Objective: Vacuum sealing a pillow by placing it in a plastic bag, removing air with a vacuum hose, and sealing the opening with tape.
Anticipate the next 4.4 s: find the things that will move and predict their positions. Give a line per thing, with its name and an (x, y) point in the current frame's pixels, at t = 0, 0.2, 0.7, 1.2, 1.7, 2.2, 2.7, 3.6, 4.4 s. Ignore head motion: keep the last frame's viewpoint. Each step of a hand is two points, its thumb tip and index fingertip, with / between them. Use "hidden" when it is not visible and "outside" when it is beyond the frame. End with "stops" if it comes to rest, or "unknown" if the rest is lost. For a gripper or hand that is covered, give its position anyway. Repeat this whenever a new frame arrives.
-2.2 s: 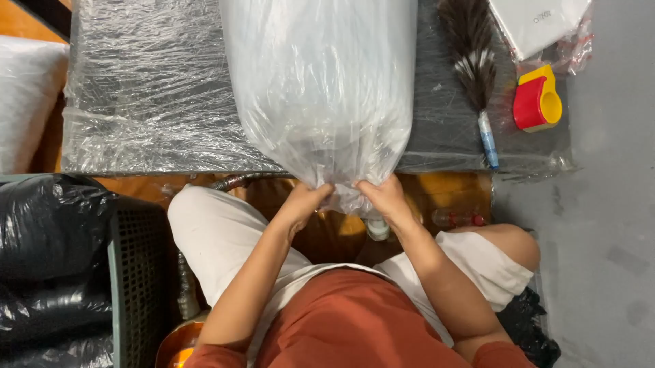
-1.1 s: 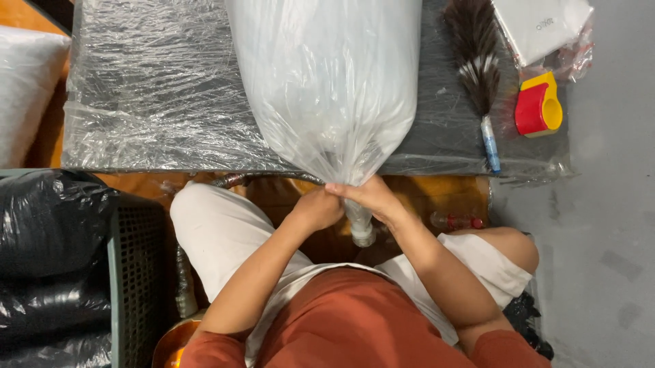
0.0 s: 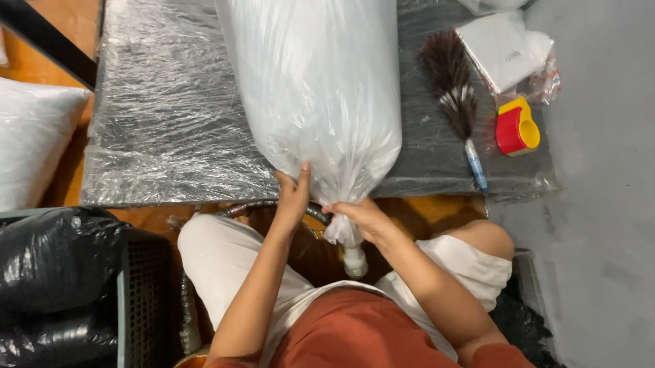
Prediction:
white pillow in clear plastic bag: (315, 84) (320, 80) (321, 84) (323, 84) (325, 96) (334, 90) stops
left hand: (312, 160)/(280, 171) (314, 160)/(289, 164) (341, 207)/(335, 208) (351, 223)/(338, 217) (287, 134)/(263, 155) (294, 144)/(272, 150) (296, 142)/(277, 151) stops
right hand: (329, 207)/(333, 199) (333, 213)/(338, 206) (332, 207)/(335, 197) (328, 211)/(333, 203) (328, 215)/(330, 208) (330, 220)/(327, 211) (330, 222)/(326, 221) (327, 219)/(325, 219) (328, 217)/(327, 220)

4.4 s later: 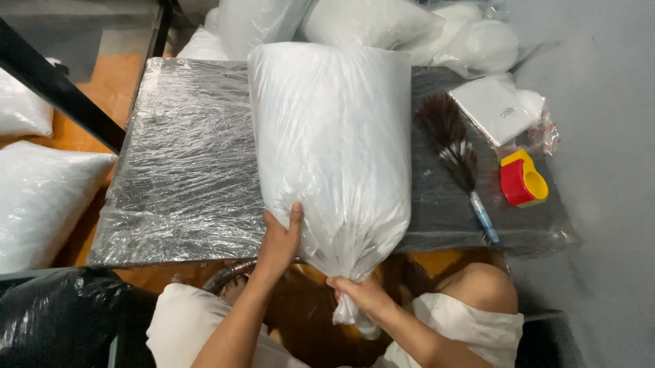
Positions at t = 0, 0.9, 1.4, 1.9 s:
left hand: (298, 207)/(281, 218) (297, 208)/(277, 220) (280, 233)/(257, 216) (195, 311)/(207, 311)

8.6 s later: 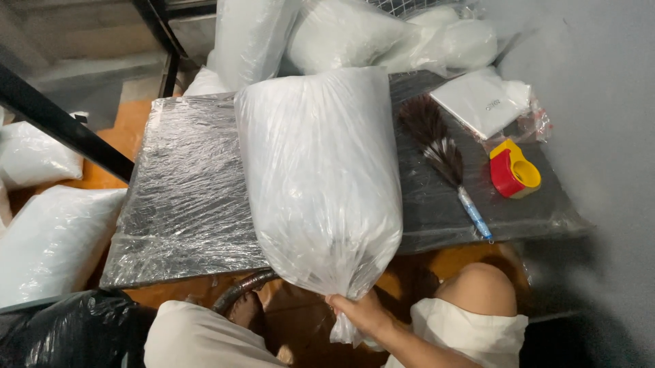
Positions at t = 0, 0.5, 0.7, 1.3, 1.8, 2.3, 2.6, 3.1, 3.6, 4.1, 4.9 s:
white pillow in clear plastic bag: (321, 179) (321, 180) (317, 181) (305, 181) (306, 172) (307, 172) (307, 173) (306, 178) stops
right hand: (334, 301)/(330, 296) (333, 297)/(330, 295) (333, 295)/(331, 292) (327, 296)/(328, 298) (326, 308)/(327, 312) (325, 305)/(328, 311) (325, 305)/(328, 312) (327, 306)/(329, 310) (327, 304)/(329, 310) (327, 303)/(329, 311) (327, 301)/(327, 304)

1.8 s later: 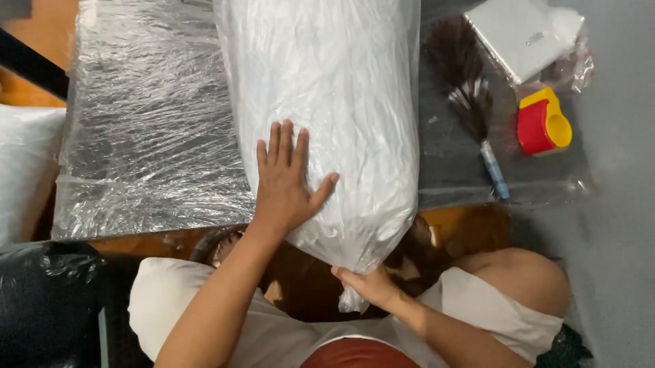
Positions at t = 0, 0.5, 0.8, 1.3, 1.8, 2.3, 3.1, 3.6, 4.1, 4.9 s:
left hand: (335, 177)/(302, 127) (336, 177)/(303, 129) (335, 177)/(302, 131) (335, 177)/(302, 133) (333, 176)/(300, 133) (332, 175)/(299, 134) (327, 169)/(291, 128) (273, 153)/(254, 167) (289, 159)/(262, 165) (274, 140)/(263, 160)
right hand: (339, 271)/(339, 274) (338, 268)/(340, 273) (338, 268)/(340, 274) (338, 267)/(340, 271) (338, 265)/(339, 270) (337, 263)/(340, 271) (338, 262)/(338, 264) (338, 261)/(337, 256) stops

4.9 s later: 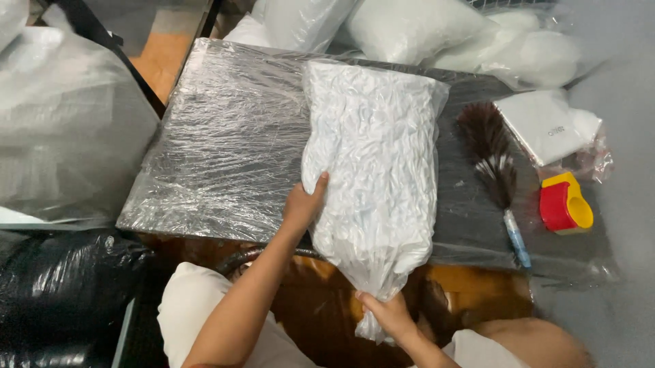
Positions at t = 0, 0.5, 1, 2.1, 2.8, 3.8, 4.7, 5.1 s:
left hand: (326, 176)/(310, 192) (321, 178)/(317, 181) (346, 190)/(317, 155) (360, 202)/(342, 170) stops

